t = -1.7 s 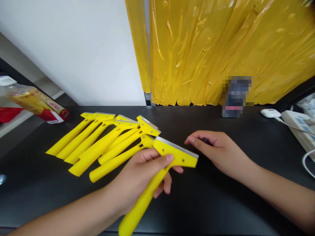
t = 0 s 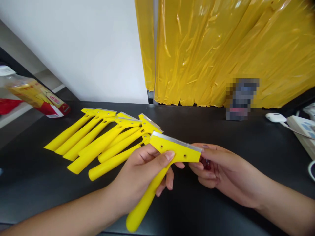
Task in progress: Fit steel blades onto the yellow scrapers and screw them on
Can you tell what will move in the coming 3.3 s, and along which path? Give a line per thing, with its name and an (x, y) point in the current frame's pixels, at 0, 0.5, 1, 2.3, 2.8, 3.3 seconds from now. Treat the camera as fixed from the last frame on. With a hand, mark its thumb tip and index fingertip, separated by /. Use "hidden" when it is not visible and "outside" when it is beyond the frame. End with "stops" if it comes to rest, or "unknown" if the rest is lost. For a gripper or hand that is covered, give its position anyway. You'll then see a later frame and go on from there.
yellow scraper with steel blade: (158, 174) (158, 176) (156, 178) (151, 169) (149, 162) (148, 164)
small screwdriver with dark red handle: (206, 161) (204, 153) (198, 151) hidden (206, 179) (179, 185)
left hand: (176, 150)/(179, 158) (177, 152)/(180, 165) (176, 152)/(181, 169) (169, 144)/(171, 163) (165, 138)/(166, 156) (165, 139)/(166, 157)
right hand: (197, 151)/(194, 161) (192, 157)/(192, 165) (188, 158)/(195, 162) unknown

